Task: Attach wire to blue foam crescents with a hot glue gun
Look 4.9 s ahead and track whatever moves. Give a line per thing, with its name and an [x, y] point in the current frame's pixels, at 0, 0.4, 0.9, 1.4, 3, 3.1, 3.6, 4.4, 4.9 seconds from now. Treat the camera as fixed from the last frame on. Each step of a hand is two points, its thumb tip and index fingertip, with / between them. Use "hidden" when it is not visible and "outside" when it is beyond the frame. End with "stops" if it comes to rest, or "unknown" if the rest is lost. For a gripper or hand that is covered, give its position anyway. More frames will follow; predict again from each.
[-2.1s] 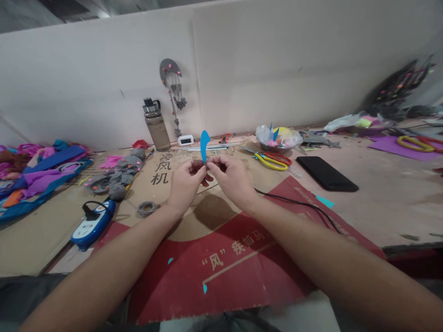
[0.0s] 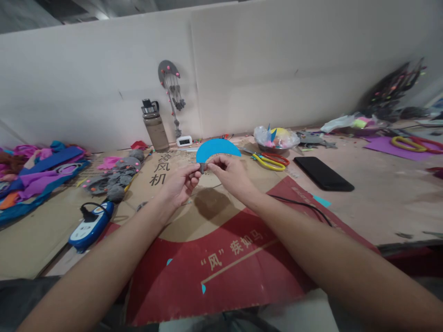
blue foam crescent: [217, 147] [216, 145] [222, 149] [209, 167] [197, 169] [195, 167] [190, 165] stops
blue hot glue gun: hidden hidden hidden hidden hidden [229, 153] [216, 142] stops
left hand: [199, 165]/[201, 165] [199, 164]/[198, 166] [202, 164]/[202, 162] [201, 175]/[206, 166] [182, 155]/[184, 156] [181, 155]/[183, 156] [175, 152]/[177, 155] stops
right hand: [210, 163]/[208, 169] [207, 165]/[207, 168] [212, 160]/[220, 167] [207, 171]/[214, 172] unknown

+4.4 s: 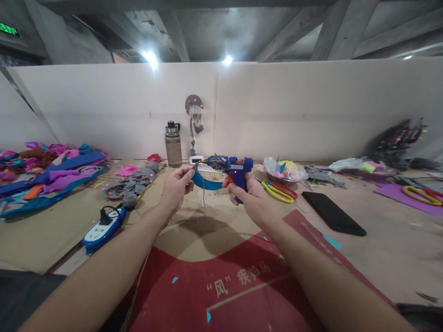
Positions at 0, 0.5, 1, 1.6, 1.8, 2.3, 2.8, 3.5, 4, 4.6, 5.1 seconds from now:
blue foam crescent: [206, 184] [207, 184] [207, 184] [207, 183] [207, 183] [207, 184] [205, 182] [205, 179] [206, 181] [208, 185] [212, 191]
blue hot glue gun: [233, 169] [234, 169] [234, 169] [234, 169] [235, 168] [235, 168] [234, 169] [235, 169] [233, 169] [242, 173] [239, 181]
right hand: [230, 183]/[230, 177] [230, 183]/[231, 178] [229, 182]/[231, 179] [230, 183]/[231, 180] [230, 183]/[231, 178] [230, 183]/[231, 177] [230, 184]/[231, 179] [230, 183]/[232, 177] [229, 184]/[230, 178] [237, 178]/[240, 177] [235, 188]/[237, 189]

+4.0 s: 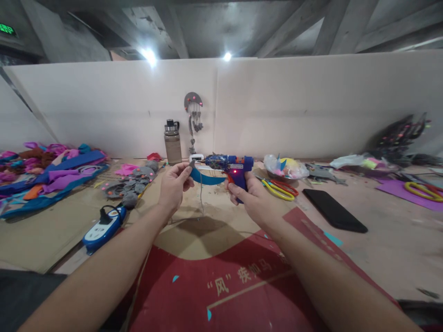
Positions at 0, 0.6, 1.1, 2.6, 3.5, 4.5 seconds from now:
blue foam crescent: [206, 179] [208, 183] [212, 189] [218, 199] [217, 197] [214, 196]
blue hot glue gun: [233, 167] [242, 171] [239, 179] [238, 186] [247, 171] [245, 169]
left hand: [192, 167]/[192, 167] [197, 170]/[196, 171] [201, 174]/[200, 175] [209, 180]/[207, 182] [207, 177]/[204, 182] [204, 175]/[202, 178]
right hand: [229, 182]/[230, 176] [237, 176]/[240, 175] [236, 186]/[237, 187] [243, 189]/[245, 193] [239, 173]/[243, 175] [245, 172]/[240, 176]

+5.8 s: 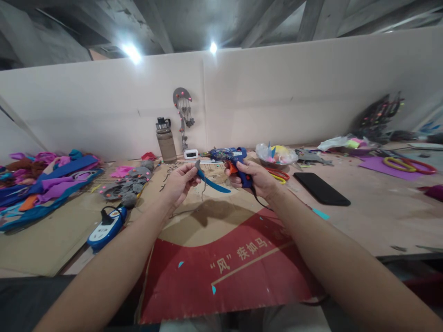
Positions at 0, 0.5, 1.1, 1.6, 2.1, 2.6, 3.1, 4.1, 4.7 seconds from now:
blue foam crescent: [212, 184] [209, 188] [206, 185] [208, 179] [201, 163] [199, 168] [203, 176] [206, 186] [205, 188]
left hand: [200, 167]/[201, 169] [200, 168]/[202, 172] [201, 168]/[201, 172] [198, 166]/[199, 165] [189, 166]/[190, 160] [190, 166]/[190, 162] [191, 164]/[192, 162] [193, 165]/[196, 166] [194, 166]/[196, 167]

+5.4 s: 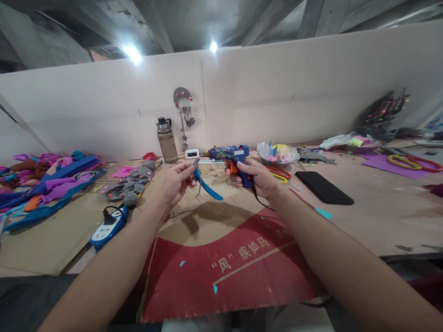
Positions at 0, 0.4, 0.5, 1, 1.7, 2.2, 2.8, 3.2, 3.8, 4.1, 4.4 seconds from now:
blue foam crescent: [207, 188] [206, 187] [206, 187] [206, 177] [186, 148] [186, 147] [189, 149] [194, 151] [201, 160] [203, 163] [205, 163]
left hand: [196, 167]/[198, 168] [195, 166]/[197, 167] [195, 166]/[197, 168] [193, 165]/[194, 164] [188, 165]/[190, 160] [186, 164]/[188, 160] [187, 163]/[188, 159] [189, 164]/[189, 160] [190, 161]/[190, 160] [191, 164]/[192, 162] [193, 165]/[193, 162]

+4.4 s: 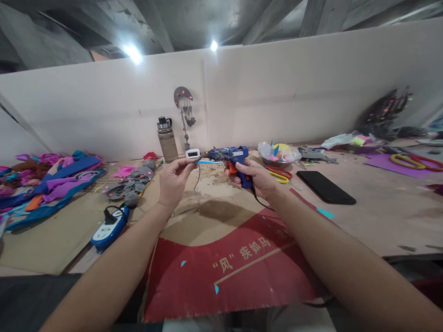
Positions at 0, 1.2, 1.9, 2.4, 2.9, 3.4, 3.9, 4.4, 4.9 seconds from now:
blue foam crescent: [206, 162] [200, 168] [209, 184] [206, 181] [210, 186] [216, 191] [210, 188] [194, 174] [172, 164]
blue hot glue gun: [236, 158] [237, 157] [237, 174] [236, 170] [232, 175] [225, 181] stops
coil of grey wire: hidden hidden hidden hidden hidden [155, 214] [155, 214] [177, 206] [193, 209]
left hand: [194, 164]/[193, 162] [189, 162]/[189, 161] [197, 166]/[198, 167] [192, 164]/[194, 166] [200, 169]/[201, 172] [206, 172]/[204, 176] [207, 173]/[206, 175] [182, 160]/[182, 163] [158, 157]/[156, 159]
right hand: [235, 166]/[231, 166] [237, 163]/[232, 164] [232, 178]/[235, 181] [235, 167]/[233, 172] unknown

